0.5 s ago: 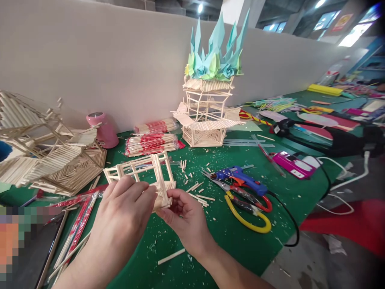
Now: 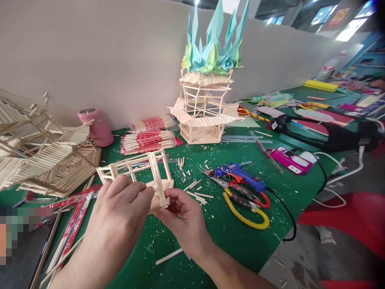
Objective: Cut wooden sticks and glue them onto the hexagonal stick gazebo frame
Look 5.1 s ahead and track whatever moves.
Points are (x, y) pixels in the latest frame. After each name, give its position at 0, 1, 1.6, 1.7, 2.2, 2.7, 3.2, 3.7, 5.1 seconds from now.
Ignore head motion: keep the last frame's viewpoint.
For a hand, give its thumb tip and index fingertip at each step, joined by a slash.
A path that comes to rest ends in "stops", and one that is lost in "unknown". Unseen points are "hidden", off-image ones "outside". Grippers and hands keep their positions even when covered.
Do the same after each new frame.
left hand: (151, 196)/(150, 200) (152, 197)/(150, 207) (152, 197)/(153, 193) (152, 196)/(154, 192) (150, 195)/(153, 193) (150, 195)/(154, 196) (149, 196)/(151, 200) (143, 197)/(150, 193) (149, 198)/(148, 207)

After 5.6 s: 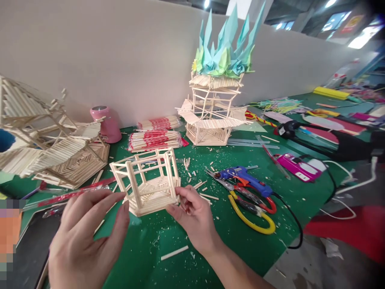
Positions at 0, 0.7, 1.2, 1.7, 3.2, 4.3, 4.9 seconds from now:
small hexagonal stick gazebo frame: (147, 181) (150, 178) (152, 173) (147, 171) stops
left hand: (126, 206)/(130, 197) (149, 202)/(147, 191) (149, 196)/(148, 189) (148, 195)/(147, 178) (148, 196)/(145, 175) stops
right hand: (168, 205)/(168, 191) (172, 198)/(171, 187) (183, 189)/(187, 172) (164, 172)/(158, 168) (156, 175)/(162, 186) stops

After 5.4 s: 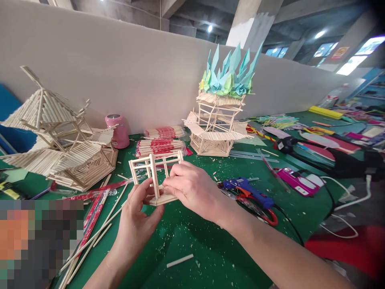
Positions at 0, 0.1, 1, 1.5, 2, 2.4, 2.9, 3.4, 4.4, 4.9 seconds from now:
left hand: (160, 200)/(156, 180) (159, 199)/(155, 180) (153, 201)/(146, 181) (170, 186)/(166, 192) (171, 190)/(168, 200) (168, 189)/(167, 202) (165, 190)/(168, 202) (166, 190)/(166, 203) (171, 185)/(169, 194) (169, 185)/(169, 195)
right hand: (165, 186)/(169, 192) (166, 187)/(168, 191) (178, 195)/(176, 193) (179, 201)/(177, 198) (182, 203)/(177, 198) (181, 203)/(176, 198) (181, 202)/(176, 200) (180, 203)/(175, 200) stops

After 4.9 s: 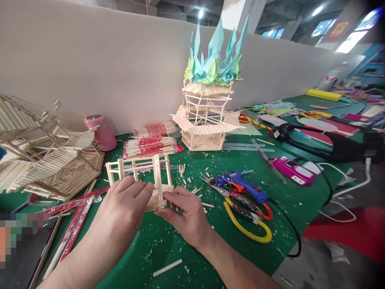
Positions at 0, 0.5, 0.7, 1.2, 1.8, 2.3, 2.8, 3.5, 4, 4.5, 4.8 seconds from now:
left hand: (146, 191)/(151, 200) (144, 194)/(150, 204) (144, 196)/(147, 208) (145, 193)/(149, 206) (145, 195)/(151, 203) (128, 200)/(134, 188) (137, 208)/(136, 199) (143, 205)/(149, 204) (147, 204)/(151, 207) (146, 206)/(150, 209) (146, 207)/(150, 209)
right hand: (156, 210)/(156, 207) (155, 211)/(154, 205) (156, 211)/(154, 203) (157, 210)/(154, 202) (157, 210)/(155, 202) (161, 204)/(159, 199) (161, 206)/(160, 199) (158, 187)/(154, 184) (151, 189)/(159, 198) (150, 190)/(161, 200) (149, 192)/(161, 202)

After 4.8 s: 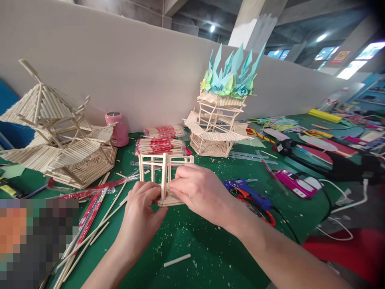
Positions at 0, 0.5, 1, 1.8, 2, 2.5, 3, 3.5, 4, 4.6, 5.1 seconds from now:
left hand: (164, 200)/(168, 203) (163, 200)/(166, 206) (162, 201)/(166, 206) (162, 202)/(166, 208) (161, 202)/(166, 207) (161, 202)/(165, 207) (159, 205)/(162, 210) (160, 204)/(164, 209) (160, 203)/(164, 208) (155, 198)/(159, 198) (156, 200)/(162, 201)
right hand: (171, 185)/(180, 197) (171, 186)/(179, 197) (171, 186)/(178, 198) (171, 187)/(177, 197) (171, 186)/(177, 197) (171, 188)/(177, 198) (172, 190)/(179, 200) (171, 189)/(179, 201) (172, 190)/(175, 197) (195, 181)/(193, 176) (166, 189)/(170, 194)

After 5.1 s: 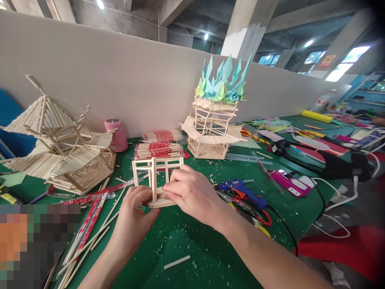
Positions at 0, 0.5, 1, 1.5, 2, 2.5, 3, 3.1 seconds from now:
left hand: (155, 202)/(161, 204) (156, 202)/(161, 204) (156, 202)/(162, 203) (156, 203)/(162, 203) (154, 202)/(160, 202) (154, 201)/(157, 199) (162, 216)/(161, 197) (169, 208)/(171, 193)
right hand: (164, 191)/(169, 197) (166, 191)/(170, 198) (165, 189)/(171, 198) (165, 190)/(170, 198) (181, 175)/(174, 172) (177, 201)/(175, 191) (175, 203)/(174, 196) (175, 206)/(173, 196)

